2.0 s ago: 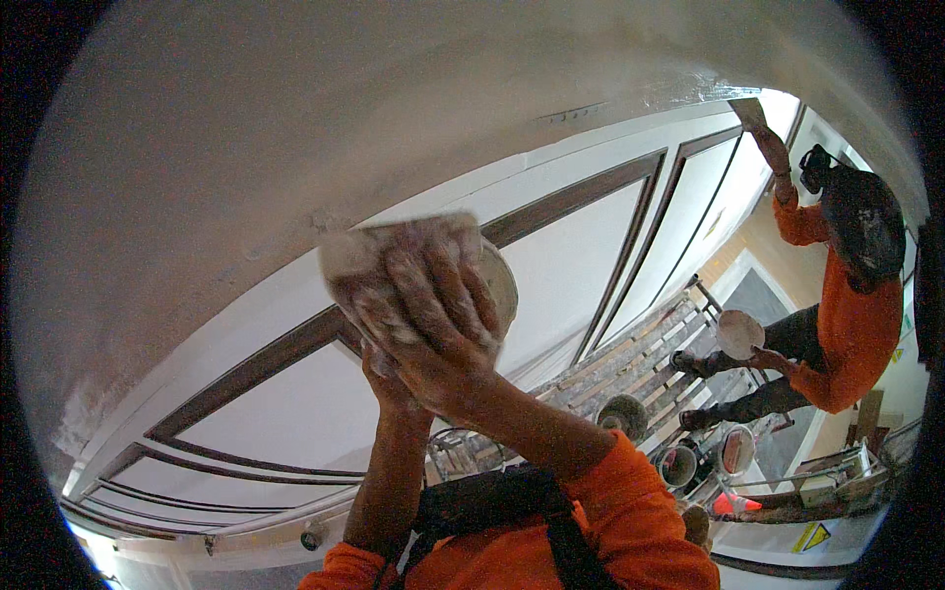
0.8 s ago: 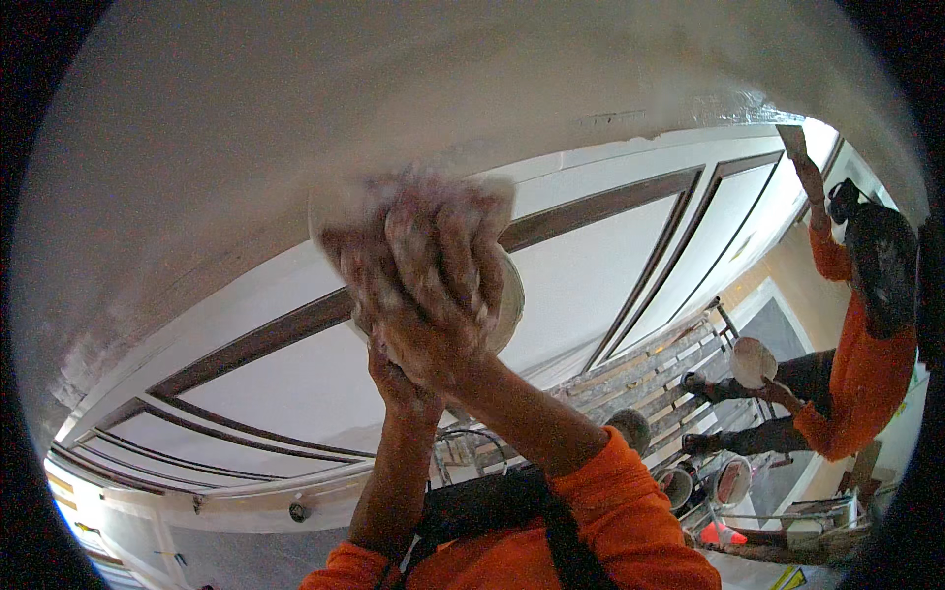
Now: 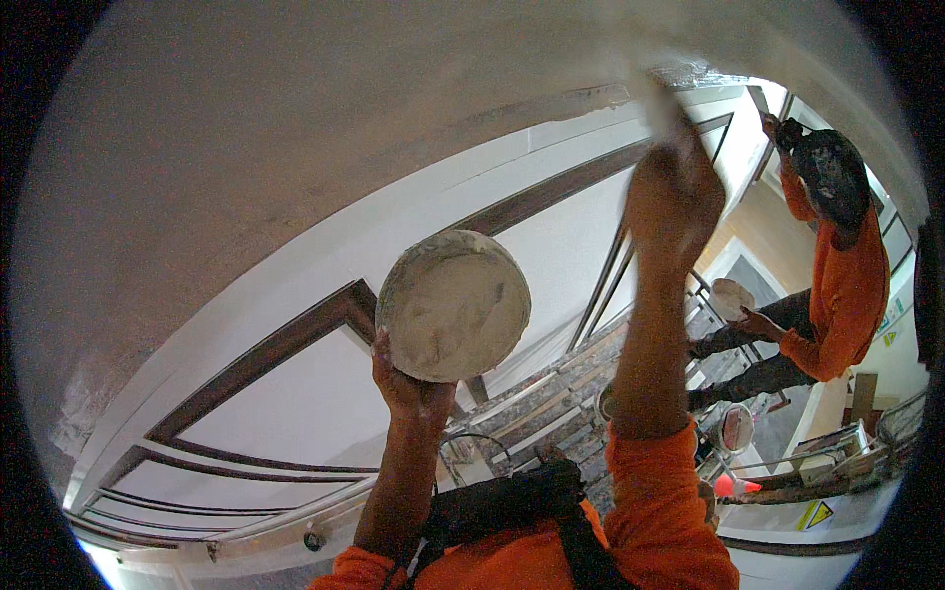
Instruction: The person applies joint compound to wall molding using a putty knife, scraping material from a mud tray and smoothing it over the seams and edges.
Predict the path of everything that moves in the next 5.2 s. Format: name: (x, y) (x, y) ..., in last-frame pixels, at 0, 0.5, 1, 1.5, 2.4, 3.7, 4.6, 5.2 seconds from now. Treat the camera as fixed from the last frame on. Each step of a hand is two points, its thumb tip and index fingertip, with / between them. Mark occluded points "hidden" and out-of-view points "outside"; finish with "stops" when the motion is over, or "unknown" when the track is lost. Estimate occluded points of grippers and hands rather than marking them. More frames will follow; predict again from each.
round bowl of joint compound: (453, 305) (462, 294) (437, 293) (435, 303) (422, 308) (466, 290) (425, 302) (477, 282)
flat putty scraper: (660, 115) (516, 205) (521, 199) (610, 166) (497, 214) (547, 188) (497, 143) (646, 128)
left hand: (384, 333)/(411, 299) (397, 319)/(428, 286) (372, 318)/(397, 290) (365, 330)/(394, 301) (364, 332)/(389, 300) (415, 313)/(432, 285) (376, 326)/(402, 296) (412, 304)/(435, 277)
right hand: (650, 158)/(644, 97) (533, 249)/(537, 197) (533, 234)/(552, 204) (568, 196)/(610, 151) (461, 269)/(483, 214) (544, 222)/(570, 176) (499, 218)/(506, 134) (633, 168)/(653, 118)

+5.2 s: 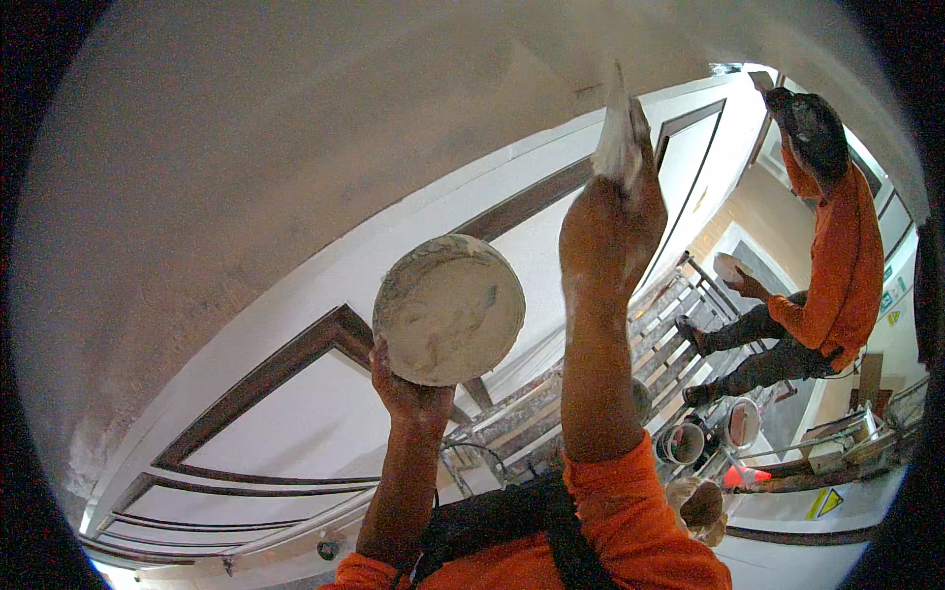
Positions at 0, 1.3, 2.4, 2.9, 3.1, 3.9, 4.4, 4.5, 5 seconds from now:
round bowl of joint compound: (447, 310) (398, 330) (458, 374) (441, 385) (422, 369) (380, 308) (316, 361) (303, 368) (249, 394)
flat putty scraper: (617, 133) (450, 279) (542, 334) (514, 411) (485, 330) (424, 97) (392, 248) (386, 218) (118, 427)
left hand: (378, 340)/(405, 306) (337, 355)/(363, 318) (424, 393)/(429, 364) (424, 395)/(434, 377) (365, 380)/(398, 351) (307, 334)/(344, 298) (252, 397)/(276, 359) (246, 403)/(268, 363) (192, 471)/(205, 433)
right hand: (603, 182)/(625, 119) (432, 336)/(448, 278) (557, 375)/(541, 354) (500, 392)/(496, 390) (529, 329)/(510, 308) (421, 166)/(418, 78) (351, 306)/(391, 236) (365, 262)/(398, 172) (149, 476)/(110, 438)

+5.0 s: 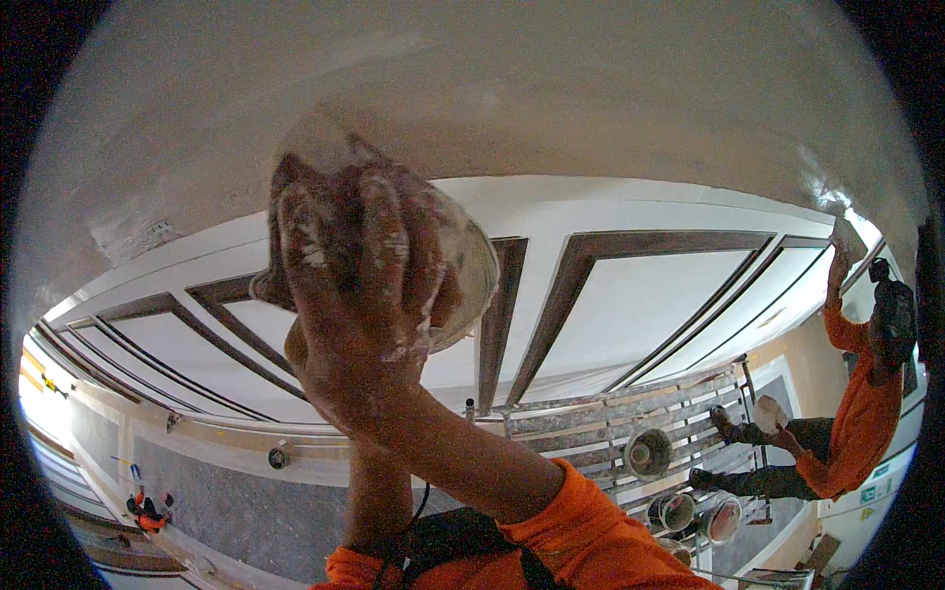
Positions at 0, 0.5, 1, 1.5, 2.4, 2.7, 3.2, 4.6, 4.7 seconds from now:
round bowl of joint compound: (461, 273) (318, 346) (210, 341) (172, 316) (197, 322) (232, 305) (380, 308) (589, 360) (560, 369)
flat putty scraper: (343, 199) (389, 271) (121, 245) (106, 227) (146, 293) (195, 268) (390, 252) (727, 314) (696, 326)
left hand: (314, 323)/(355, 288) (258, 391)/(286, 345) (176, 367)/(189, 333) (140, 345)/(157, 308) (155, 364)/(171, 310) (187, 356)/(202, 294) (299, 360)/(322, 286) (544, 402)/(537, 346) (514, 416)/(513, 355)
right hand: (322, 295)/(326, 202) (408, 376)/(421, 234) (122, 246)/(112, 252) (115, 252)/(112, 248) (120, 270)/(126, 262) (166, 230)/(174, 234) (399, 205)/(370, 219) (744, 332)/(713, 322) (722, 352)/(694, 339)

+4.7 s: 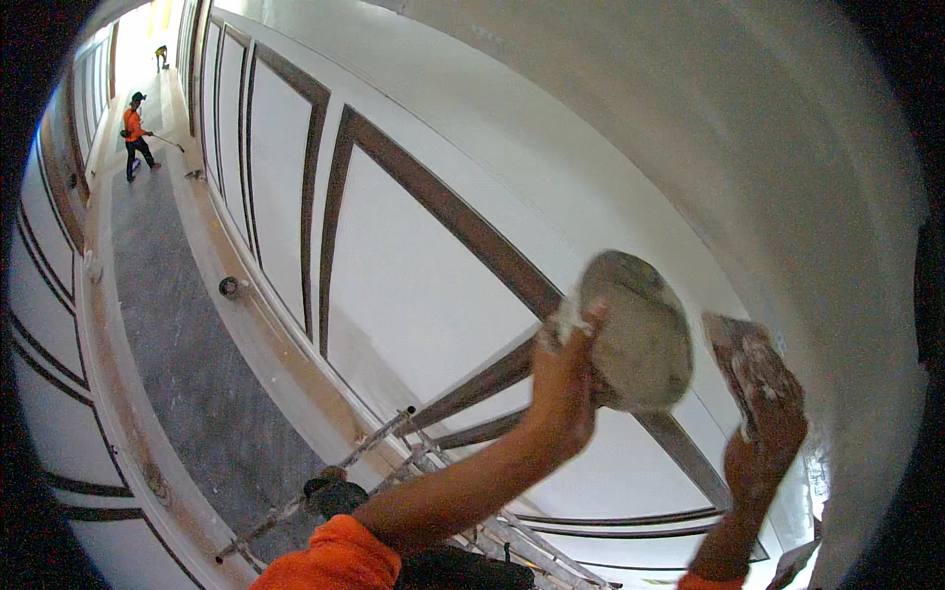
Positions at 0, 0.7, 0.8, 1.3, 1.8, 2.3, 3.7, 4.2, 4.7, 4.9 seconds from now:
round bowl of joint compound: (632, 332) (332, 215) (347, 239) (504, 397) (595, 501) (593, 513) (622, 513) (578, 497) (452, 316) (403, 223)
flat putty scraper: (741, 361) (498, 258) (454, 296) (572, 475) (636, 579) (660, 570) (647, 547) (574, 557) (544, 352) (487, 142)
left hand: (593, 315)/(595, 313) (269, 203)/(307, 202) (287, 222)/(324, 222) (457, 364)/(474, 368) (584, 452)/(584, 461) (586, 472)/(581, 480) (620, 490)/(613, 479) (592, 480)/(578, 483) (400, 292)/(427, 302) (347, 203)/(378, 213)
right hand: (743, 406)/(737, 366) (479, 316)/(511, 271) (445, 341)/(450, 299) (553, 510)/(550, 479) (660, 577)/(655, 557) outside/(657, 567) (655, 561)/(663, 552) (581, 531)/(574, 534) (573, 370)/(560, 348) (491, 196)/(499, 138)

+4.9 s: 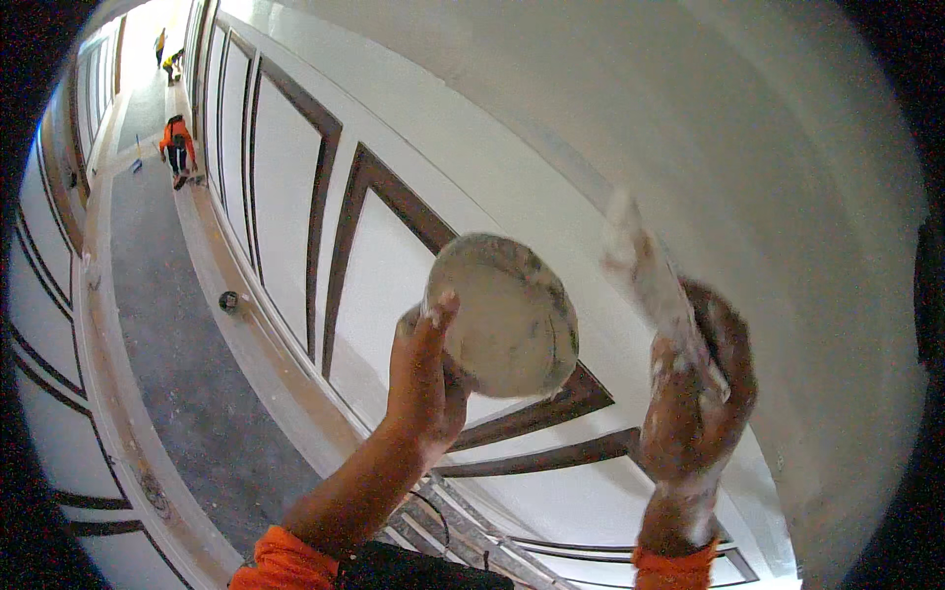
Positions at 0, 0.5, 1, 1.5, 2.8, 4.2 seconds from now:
round bowl of joint compound: (501, 316) (488, 196) (514, 186) (526, 194) (492, 191) (508, 203)
flat putty scraper: (654, 288) (597, 122) (580, 109) (566, 107) (636, 92) (578, 133)
left hand: (441, 297)/(459, 291) (448, 156)/(464, 171) (458, 145)/(491, 151) (469, 147)/(496, 148) (428, 135)/(459, 154) (442, 130)/(472, 137)
right hand: (656, 355)/(667, 286) (602, 189)/(574, 137) (609, 151)/(573, 109) (594, 130)/(556, 115) (645, 106)/(585, 79) (591, 184)/(576, 168)

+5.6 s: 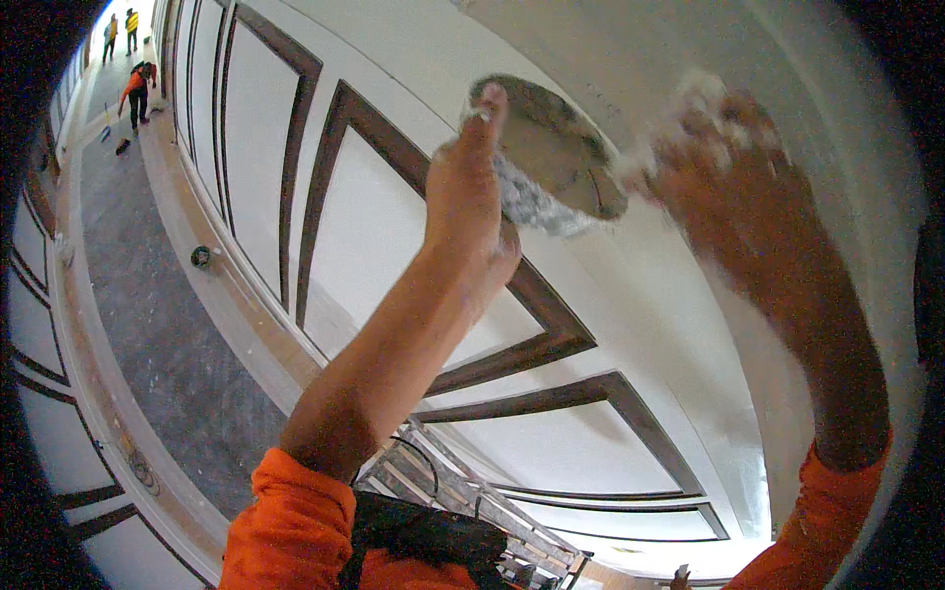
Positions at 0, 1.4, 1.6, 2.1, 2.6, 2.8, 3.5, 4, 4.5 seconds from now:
round bowl of joint compound: (546, 155) (453, 142) (491, 113) (523, 166) (493, 194) (481, 158) (561, 194) (493, 187) (501, 178)
flat putty scraper: (679, 140) (491, 72) (538, 40) (676, 183) (574, 193) (499, 63) (695, 246) (597, 153) (641, 112)
left hand: (496, 93)/(515, 102) (401, 100)/(442, 96) (412, 71)/(453, 71) (452, 119)/(496, 121) (433, 155)/(476, 156) (423, 113)/(470, 108) (495, 146)/(540, 146) (434, 153)/(481, 153) (426, 140)/(470, 140)
right hand: (667, 194)/(666, 168) (489, 123)/(478, 79) (543, 81)/(528, 54) (660, 246)/(656, 183) (546, 237)/(546, 169) (522, 108)/(503, 59) (691, 294)/(674, 254) (539, 199)/(560, 137) (595, 143)/(615, 84)

